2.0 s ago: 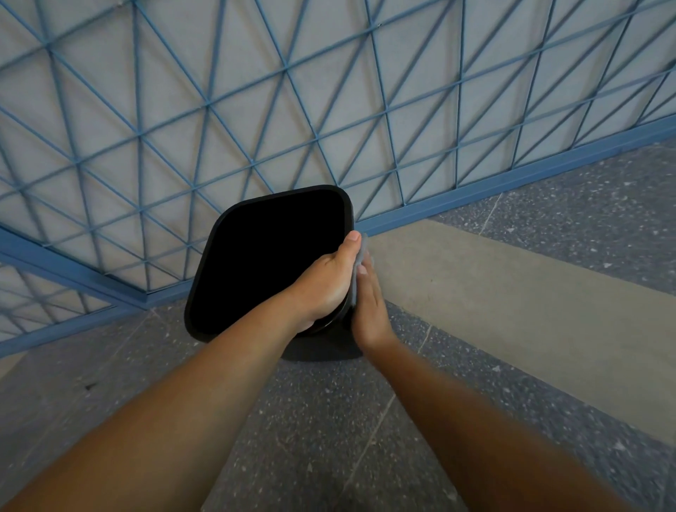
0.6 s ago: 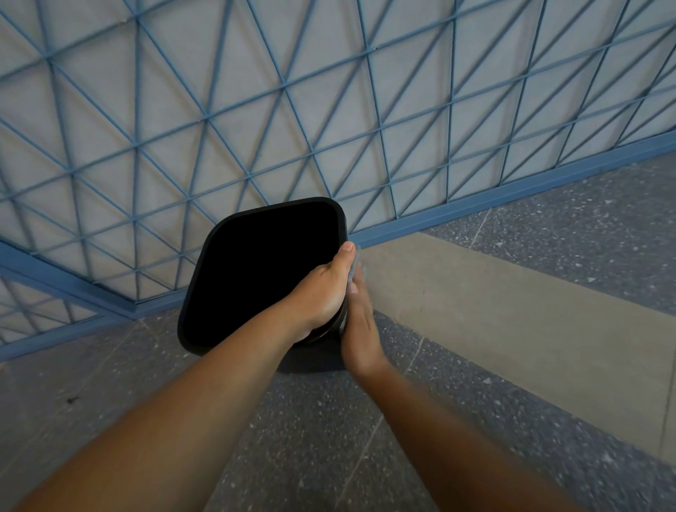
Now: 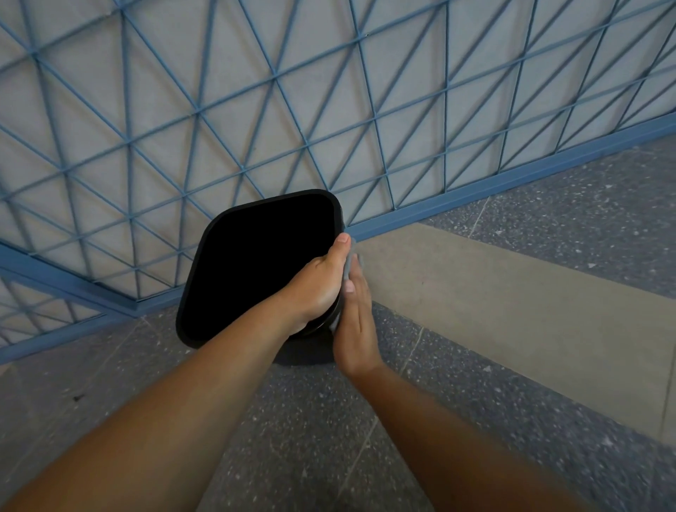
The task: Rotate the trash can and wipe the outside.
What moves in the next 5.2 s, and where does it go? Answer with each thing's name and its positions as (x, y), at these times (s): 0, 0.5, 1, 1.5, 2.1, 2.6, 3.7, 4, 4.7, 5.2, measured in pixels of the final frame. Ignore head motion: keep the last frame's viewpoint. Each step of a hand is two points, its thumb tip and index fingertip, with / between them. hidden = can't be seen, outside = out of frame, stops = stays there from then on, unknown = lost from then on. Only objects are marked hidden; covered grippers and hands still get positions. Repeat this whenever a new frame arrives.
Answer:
black trash can: (263, 277) (271, 273) (270, 272) (270, 273) (268, 273) (269, 271) (270, 272) (270, 269) (279, 264) (277, 265)
gray rag: (349, 266) (346, 224) (352, 235) (351, 234) (353, 239) (354, 238) (351, 227) (350, 230) (359, 267) (357, 282)
left hand: (347, 236)/(357, 254) (349, 234)/(355, 236) (350, 238)/(362, 245) (348, 236)/(359, 243) (351, 237)/(363, 249) (353, 235)/(363, 247) (355, 235)/(361, 242) (357, 237)/(363, 240) (358, 272)/(369, 278) (360, 268)/(368, 279)
right hand: (347, 282)/(351, 255) (346, 229)/(340, 214) (345, 250)/(345, 226) (348, 238)/(344, 222) (348, 255)/(354, 232) (349, 244)/(350, 229) (352, 234)/(349, 220) (348, 238)/(349, 221) (355, 251)/(355, 254) (355, 275)/(363, 268)

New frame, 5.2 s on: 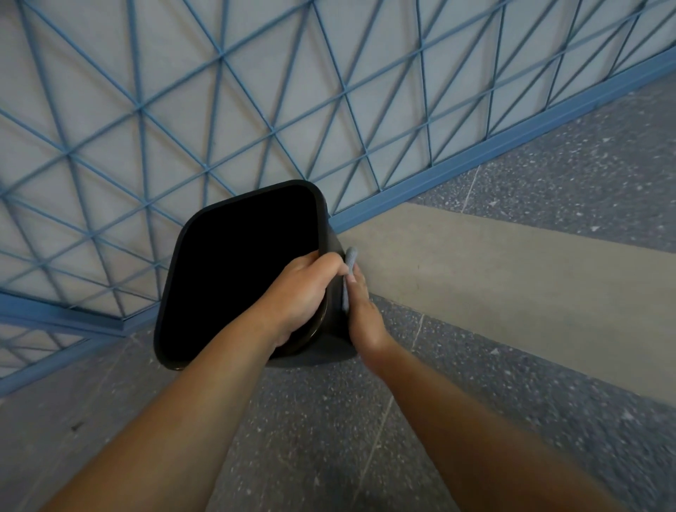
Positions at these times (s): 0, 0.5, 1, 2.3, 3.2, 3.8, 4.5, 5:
gray rag: (348, 277) (346, 253) (344, 261) (346, 277) (354, 292) (342, 280) (351, 295) (356, 305)
left hand: (346, 265)/(357, 277) (353, 251)/(362, 261) (339, 237)/(354, 252) (340, 235)/(347, 251) (338, 233)/(341, 244) (336, 241)/(353, 257) (337, 237)/(346, 246) (339, 225)/(337, 245)
right hand: (344, 270)/(353, 259) (342, 258)/(337, 245) (341, 267)/(341, 245) (347, 280)/(347, 258) (351, 293)/(353, 274) (341, 277)/(342, 251) (329, 220)/(313, 225) (354, 296)/(357, 285)

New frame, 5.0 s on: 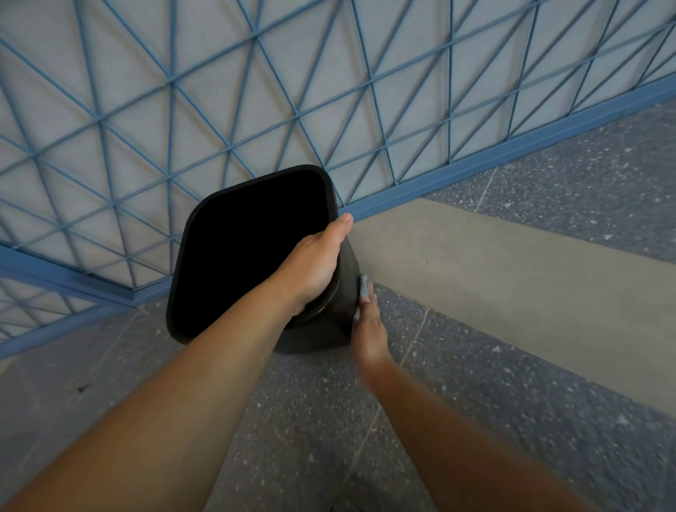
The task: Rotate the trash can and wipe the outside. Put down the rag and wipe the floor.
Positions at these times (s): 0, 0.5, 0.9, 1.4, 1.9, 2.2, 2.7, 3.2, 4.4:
black trash can: (263, 260) (277, 247) (276, 250) (287, 241) (282, 244) (282, 243) (274, 240) stops
gray rag: (363, 293) (379, 328) (389, 302) (401, 286) (358, 296) (405, 276) (416, 214) (477, 242) (428, 229)
left hand: (356, 209)/(350, 231) (368, 199)/(363, 227) (308, 320)/(311, 299) (321, 276)/(313, 285) (328, 253)/(285, 293) (322, 257)/(291, 293) (433, 145)/(440, 192) (459, 214)/(461, 210) (410, 242)/(402, 232)
right hand: (362, 283)/(366, 274) (388, 295)/(372, 309) (399, 272)/(384, 283) (411, 258)/(399, 271) (364, 272)/(365, 249) (411, 254)/(417, 234) (428, 207)/(420, 151) (489, 215)/(477, 232) (450, 229)/(453, 209)

